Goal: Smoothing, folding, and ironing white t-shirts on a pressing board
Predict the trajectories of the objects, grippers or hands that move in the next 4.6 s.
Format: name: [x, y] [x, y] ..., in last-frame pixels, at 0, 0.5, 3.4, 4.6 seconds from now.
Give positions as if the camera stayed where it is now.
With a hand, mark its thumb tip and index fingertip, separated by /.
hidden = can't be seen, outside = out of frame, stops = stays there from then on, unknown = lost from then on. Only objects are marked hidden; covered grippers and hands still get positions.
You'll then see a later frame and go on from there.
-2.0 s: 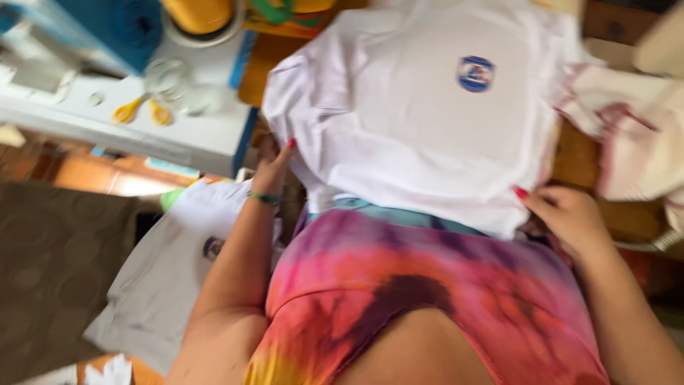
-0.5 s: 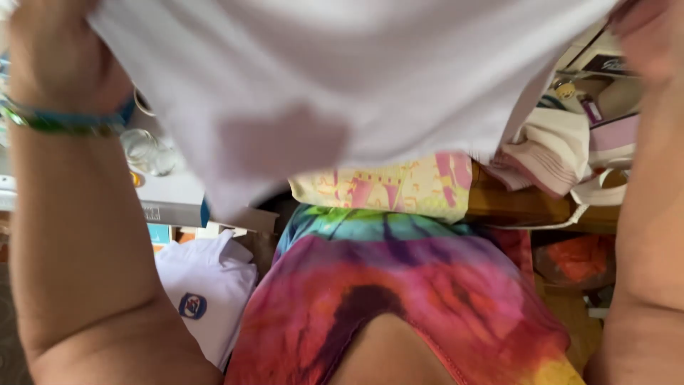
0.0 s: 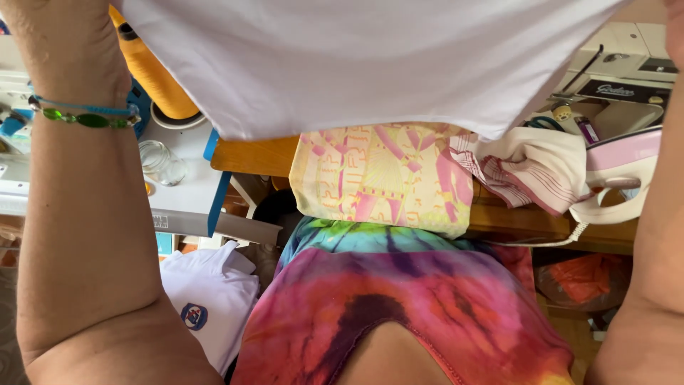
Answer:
white t-shirt with blue crest: [381, 108] [397, 122] [411, 117] [396, 132]

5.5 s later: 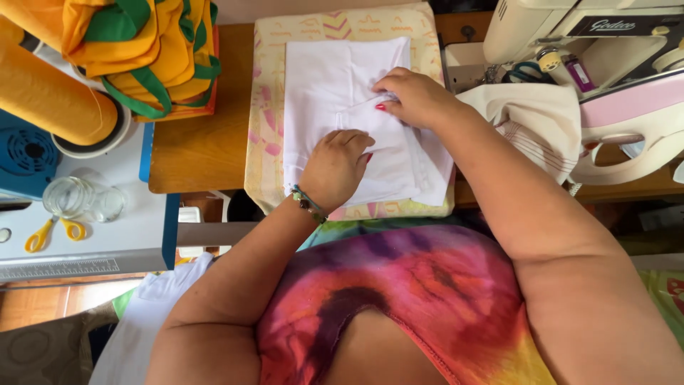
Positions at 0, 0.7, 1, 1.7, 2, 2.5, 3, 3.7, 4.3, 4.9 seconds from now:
left hand: [371, 160]/[373, 146] [394, 106]/[380, 87] [408, 93]/[396, 98] [398, 91]/[372, 91] [391, 98]/[369, 96] [402, 129]/[401, 105] [394, 126]/[402, 103] [426, 155]/[417, 110] [371, 225]/[379, 224] [308, 198]/[316, 170]
right hand: [387, 104]/[375, 90] [402, 189]/[405, 172] [419, 191]/[413, 187] [378, 184]/[381, 174] [390, 199]/[380, 193] [452, 136]/[460, 116] [447, 105]/[460, 104] [443, 100]/[443, 97] [426, 141]/[420, 128] [412, 187]/[403, 176]

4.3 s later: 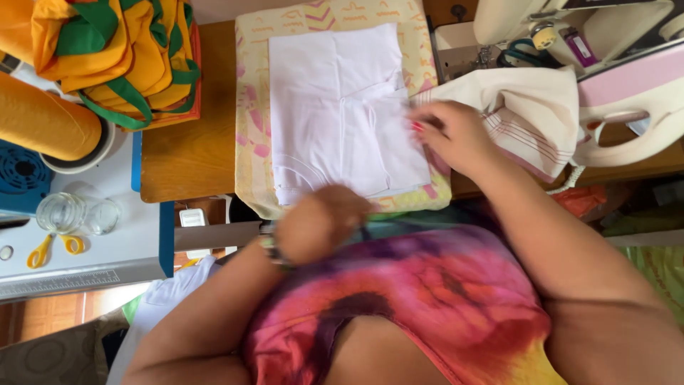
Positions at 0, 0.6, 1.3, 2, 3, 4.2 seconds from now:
white t-shirt with blue crest: [344, 115] [339, 116] [339, 112] [349, 114] [344, 111] [339, 84]
left hand: [359, 222]/[368, 220] [296, 196]/[301, 168] [294, 166]/[300, 145] [285, 135]/[277, 123] [338, 130]/[342, 106] [291, 66]/[268, 71]
right hand: [414, 130]/[407, 117] [400, 180]/[390, 169] [407, 157]/[393, 138] [399, 102]/[402, 103] [369, 124]/[359, 103] [387, 62]/[409, 57]

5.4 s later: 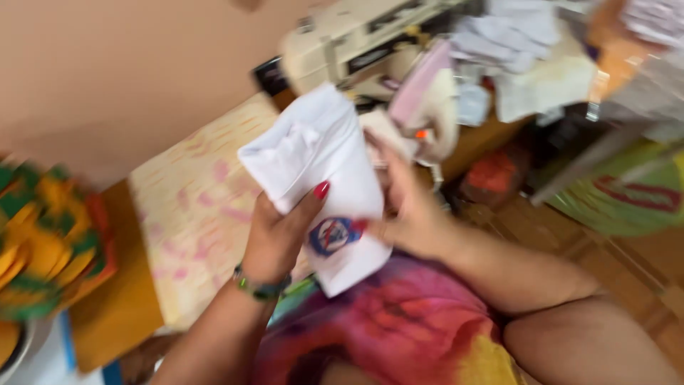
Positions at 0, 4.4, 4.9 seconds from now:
white t-shirt with blue crest: hidden [107, 210] [147, 263]
left hand: [327, 191]/[324, 170] outside unknown

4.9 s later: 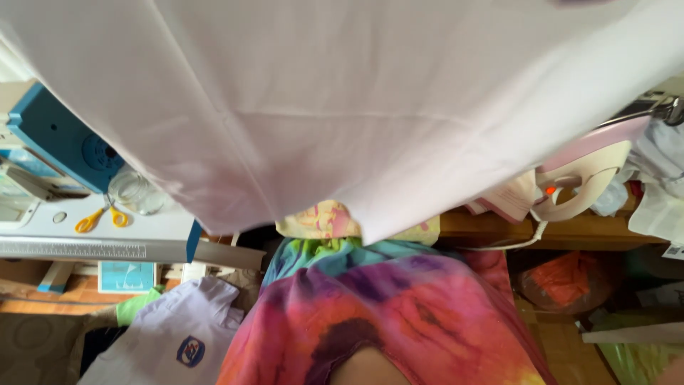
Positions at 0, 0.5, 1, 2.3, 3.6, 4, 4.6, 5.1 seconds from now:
white t-shirt with blue crest: [349, 165] [363, 232] [361, 175] [355, 173] [337, 176] stops
small translucent transfer film: hidden hidden [391, 135] [391, 135] [392, 143] [401, 127] [266, 219] [243, 252]

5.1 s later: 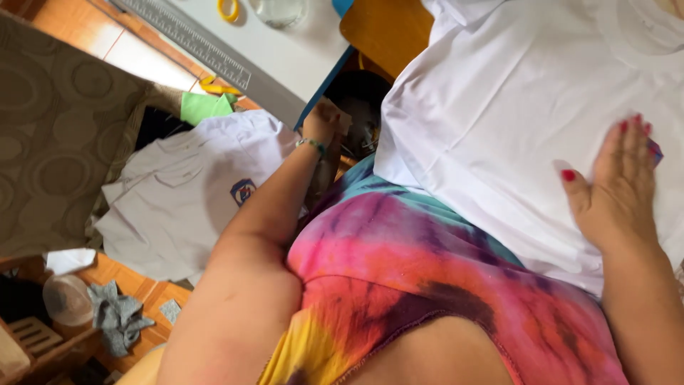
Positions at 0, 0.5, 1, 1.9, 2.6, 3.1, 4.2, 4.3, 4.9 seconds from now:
cream pressing cloth with red striped border: outside outside outside outside outside outside [569, 55] [572, 56] [579, 60]
left hand: [334, 116]/[331, 106] [356, 131]/[345, 126] [366, 177]/[373, 174] outside unknown
right hand: [566, 171]/[622, 123] [540, 181]/[606, 138] [578, 250]/[596, 229] outside outside outside [670, 116]/outside [676, 118]/outside [680, 239]/outside

